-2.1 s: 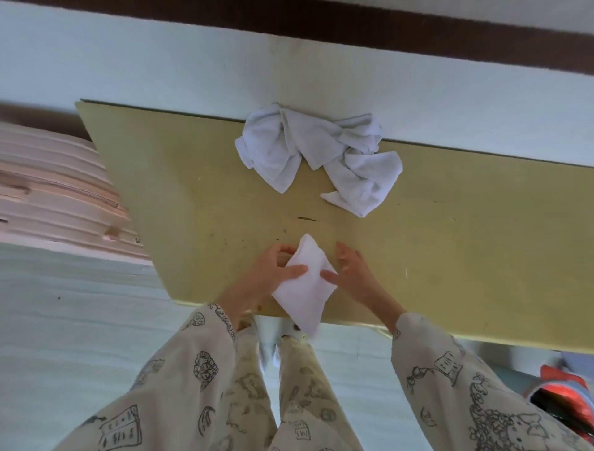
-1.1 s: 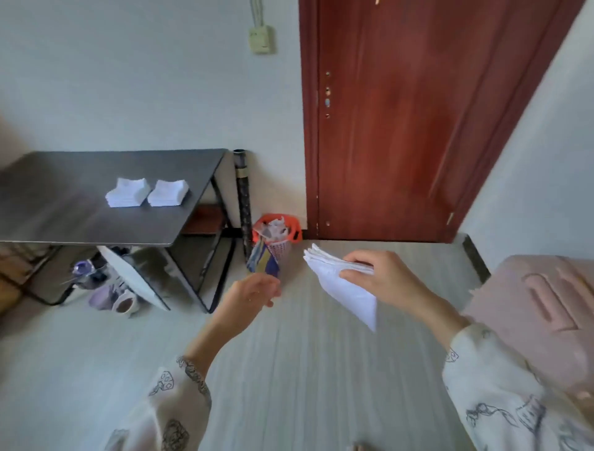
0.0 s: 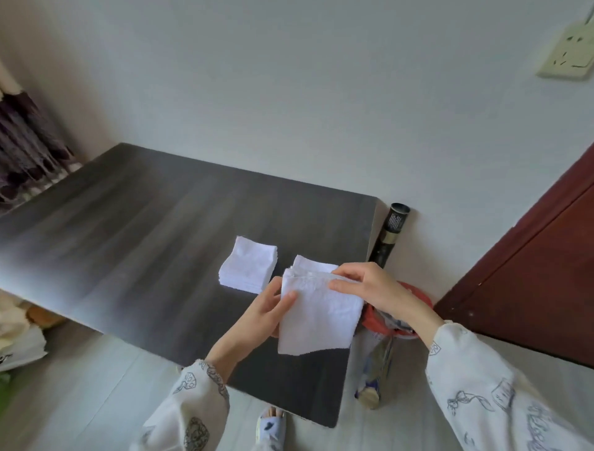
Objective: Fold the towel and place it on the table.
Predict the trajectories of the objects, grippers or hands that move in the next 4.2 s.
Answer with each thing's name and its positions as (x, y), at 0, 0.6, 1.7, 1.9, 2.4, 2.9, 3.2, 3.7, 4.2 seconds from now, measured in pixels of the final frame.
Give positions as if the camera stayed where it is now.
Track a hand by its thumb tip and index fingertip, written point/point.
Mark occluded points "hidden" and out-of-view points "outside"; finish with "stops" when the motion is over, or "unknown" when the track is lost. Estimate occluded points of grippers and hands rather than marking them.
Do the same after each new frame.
white square towel: (318, 312) (310, 257) (312, 269) (312, 270) (312, 263) hidden hidden hidden hidden
left hand: (297, 288)/(304, 283) (302, 241)/(308, 246) (297, 261)/(298, 264) (298, 261)/(297, 263) (335, 269)/(342, 269) outside unknown
right hand: (326, 283)/(323, 286) (334, 261)/(326, 269) (334, 272)/(333, 276) (335, 273)/(335, 277) (397, 319)/(391, 321) outside unknown

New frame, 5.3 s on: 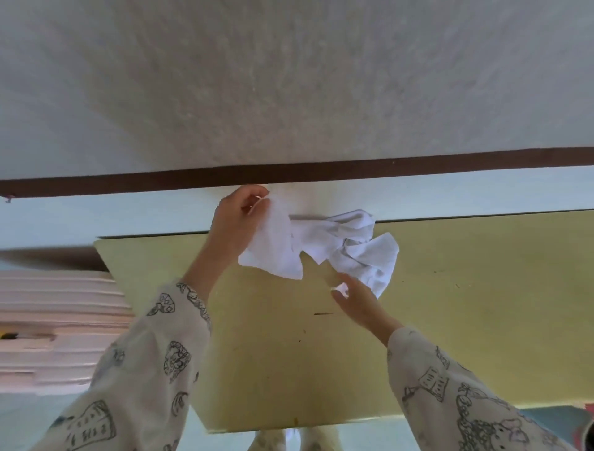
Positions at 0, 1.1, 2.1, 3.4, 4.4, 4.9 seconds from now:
white square towel: (271, 242) (235, 273) (266, 345) (272, 330) stops
left hand: (266, 198)/(274, 193) (162, 232)/(180, 219) (211, 341)/(206, 342) (221, 305)/(215, 306) (265, 343)/(262, 315) (263, 333)/(260, 306)
right hand: (330, 288)/(334, 271) (288, 246)/(309, 255) (316, 327)/(318, 334) (316, 293)/(325, 296) (284, 342)/(290, 310) (284, 337)/(293, 304)

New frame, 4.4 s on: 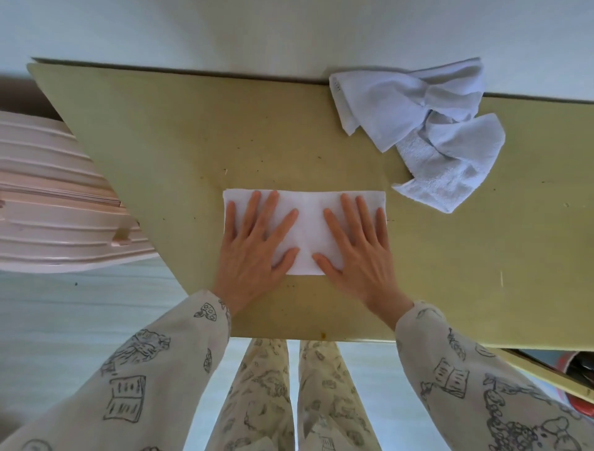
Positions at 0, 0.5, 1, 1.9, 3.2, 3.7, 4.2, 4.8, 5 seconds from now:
white square towel: (305, 232) (307, 231) (299, 232) (329, 235) (354, 232) (344, 233) stops
left hand: (292, 246)/(289, 210) (289, 233)/(287, 198) (227, 219)/(211, 220) (302, 210)/(295, 196) (335, 226)/(334, 203) (322, 230)/(333, 207) (320, 273)/(315, 234) (298, 260)/(310, 225) (319, 269)/(308, 226)
right hand: (317, 248)/(329, 208) (318, 241)/(333, 202) (293, 231)/(302, 199) (354, 220)/(342, 209) (388, 233)/(386, 235) (359, 234)/(365, 203) (353, 231)/(363, 198) stops

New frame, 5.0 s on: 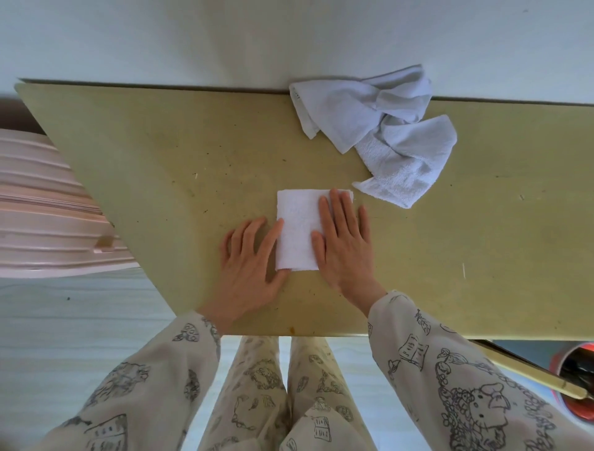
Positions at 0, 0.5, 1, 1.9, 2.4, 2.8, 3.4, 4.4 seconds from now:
white square towel: (306, 230) (306, 232) (307, 233) (306, 233) (307, 232) (305, 233) (318, 253) outside
left hand: (286, 265)/(276, 225) (290, 209)/(287, 189) (290, 208)/(287, 189) (297, 188)/(278, 190) (301, 250)/(287, 207) (302, 261)/(288, 212) (319, 215)/(300, 207) outside
right hand: (318, 229)/(327, 198) (317, 231)/(324, 199) (316, 230)/(325, 198) (316, 230)/(323, 198) (317, 231)/(324, 200) (317, 233)/(324, 200) (344, 240)/(346, 232) outside/(0, 441)

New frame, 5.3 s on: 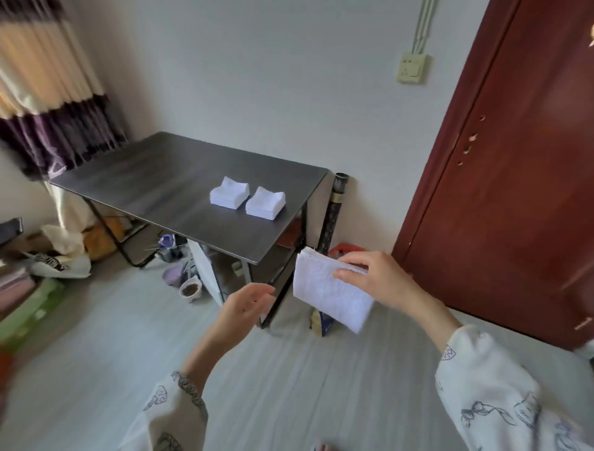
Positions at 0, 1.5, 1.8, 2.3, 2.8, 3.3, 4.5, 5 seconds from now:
white square towel: (332, 289) (223, 172) (225, 179) (226, 185) (226, 186) (226, 186) hidden hidden
left hand: (269, 296)/(277, 292) (222, 163)/(224, 172) (221, 173)/(224, 177) (221, 180)/(223, 182) (220, 174)/(218, 176) (282, 178)/(287, 180) unknown
right hand: (333, 271)/(328, 270) (239, 173)/(238, 177) (241, 181)/(242, 182) (243, 188)/(242, 187) (244, 185)/(247, 187) (304, 190)/(300, 189) unknown

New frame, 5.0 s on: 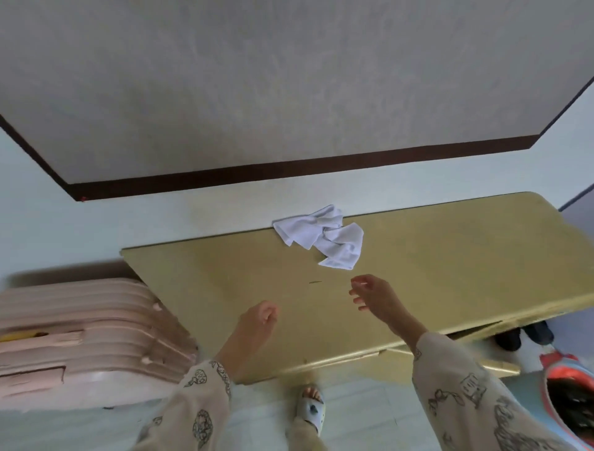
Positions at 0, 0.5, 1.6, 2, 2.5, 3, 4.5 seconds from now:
white square towel: (341, 246) (343, 238) (300, 238) (264, 210) (255, 213) (269, 283) (276, 311)
left hand: (279, 305)/(278, 304) (290, 294)/(292, 294) (295, 180)/(293, 178) (233, 146)/(234, 132) (196, 174)/(204, 179) (216, 290)/(221, 294) (229, 295)/(225, 299)
right hand: (354, 285)/(348, 284) (340, 267)/(330, 257) (301, 199)/(301, 205) (309, 220)/(314, 225) (309, 175)/(302, 181) (320, 274)/(318, 278) (313, 279)/(315, 281)

